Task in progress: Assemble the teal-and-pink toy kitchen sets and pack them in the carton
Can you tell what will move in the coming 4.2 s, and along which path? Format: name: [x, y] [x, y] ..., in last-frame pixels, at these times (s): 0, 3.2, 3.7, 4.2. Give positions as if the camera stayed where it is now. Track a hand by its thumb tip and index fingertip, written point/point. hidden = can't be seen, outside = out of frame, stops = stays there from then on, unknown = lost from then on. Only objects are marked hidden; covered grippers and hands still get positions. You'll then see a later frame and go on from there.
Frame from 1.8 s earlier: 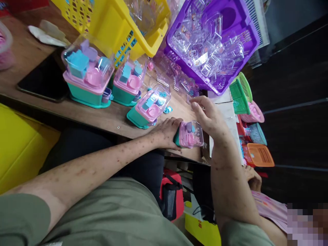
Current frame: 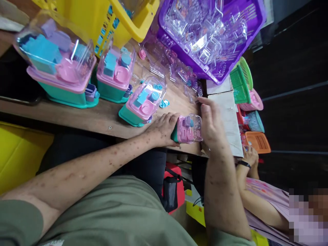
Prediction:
teal-and-pink toy kitchen set: [182, 130] outside hidden hidden
clear plastic lid: [194, 128] outside hidden hidden
right hand: [201, 108]/[194, 102] outside [46, 221]/[6, 217] [126, 111]/[165, 91]

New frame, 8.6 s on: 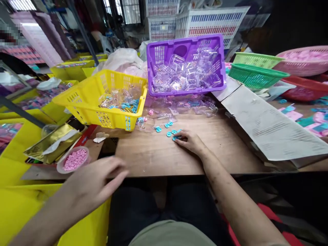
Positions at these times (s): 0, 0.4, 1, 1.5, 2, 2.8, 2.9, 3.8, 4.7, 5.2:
bunch of small blue plastic discs: [172, 134] [173, 135] [176, 134] [177, 131] [174, 133] [174, 131] [176, 132] [172, 130] [172, 129] [181, 130]
small blue plastic piece: hidden hidden hidden [182, 130] [182, 129] [218, 101] [260, 59] hidden hidden hidden
right hand: [175, 140]/[173, 137] [175, 140]/[173, 134] [176, 140]/[177, 121] [175, 139]/[179, 120] [176, 140]/[174, 129] [220, 100]/[222, 98] [251, 65]/[257, 62] [172, 132]/[170, 124] [170, 131]/[168, 128] [188, 114]/[186, 115]

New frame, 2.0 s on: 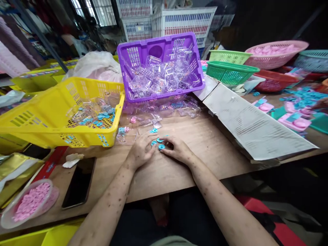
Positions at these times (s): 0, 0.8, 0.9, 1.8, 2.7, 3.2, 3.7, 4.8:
bunch of small blue plastic discs: [158, 143] [159, 140] [161, 141] [157, 139] [157, 137] [166, 137] [176, 137] [172, 147]
small blue plastic piece: [167, 137] [198, 105] [231, 59] hidden hidden hidden hidden hidden
left hand: [155, 145]/[159, 137] [155, 145]/[158, 138] [155, 146]/[158, 139] [152, 144]/[155, 134] [155, 141]/[153, 133] [169, 130]/[168, 128] [177, 139]/[176, 134] [175, 146]/[173, 143]
right hand: [162, 150]/[159, 138] [198, 106]/[201, 101] [223, 66]/[229, 61] [157, 141]/[154, 132] [155, 139]/[153, 136] [171, 119]/[170, 120] [195, 125]/[192, 119] [192, 122]/[186, 122]

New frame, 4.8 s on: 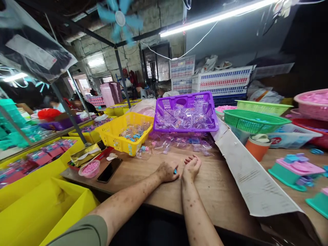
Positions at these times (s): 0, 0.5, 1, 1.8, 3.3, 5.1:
bunch of small blue plastic discs: [175, 172] [151, 133] [134, 135] hidden hidden hidden
left hand: [177, 171]/[177, 168] [152, 131]/[153, 131] [141, 125]/[134, 125] [157, 173]/[159, 176] [147, 172]/[150, 174] [149, 178]/[150, 177]
right hand: [196, 155]/[193, 154] [188, 151]/[186, 153] [167, 163]/[168, 161] [211, 149]/[215, 138] [170, 193]/[173, 191] [155, 232]/[156, 225]

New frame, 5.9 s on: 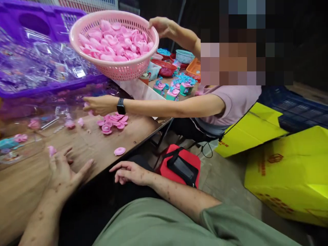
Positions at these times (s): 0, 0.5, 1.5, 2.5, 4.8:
small pink toy dish: [52, 151] [66, 151] [76, 147] hidden hidden
small pink toy plate: [119, 151] [119, 151] [106, 141] [100, 149] [86, 150]
left hand: [90, 159]/[73, 148] [72, 156]/[61, 151] [77, 152]/[81, 145] [83, 155]/[91, 151] unknown
right hand: [114, 173]/[111, 173] [178, 165]/[179, 160] [108, 143]/[103, 134] [97, 153]/[94, 144] [87, 156]/[87, 150]

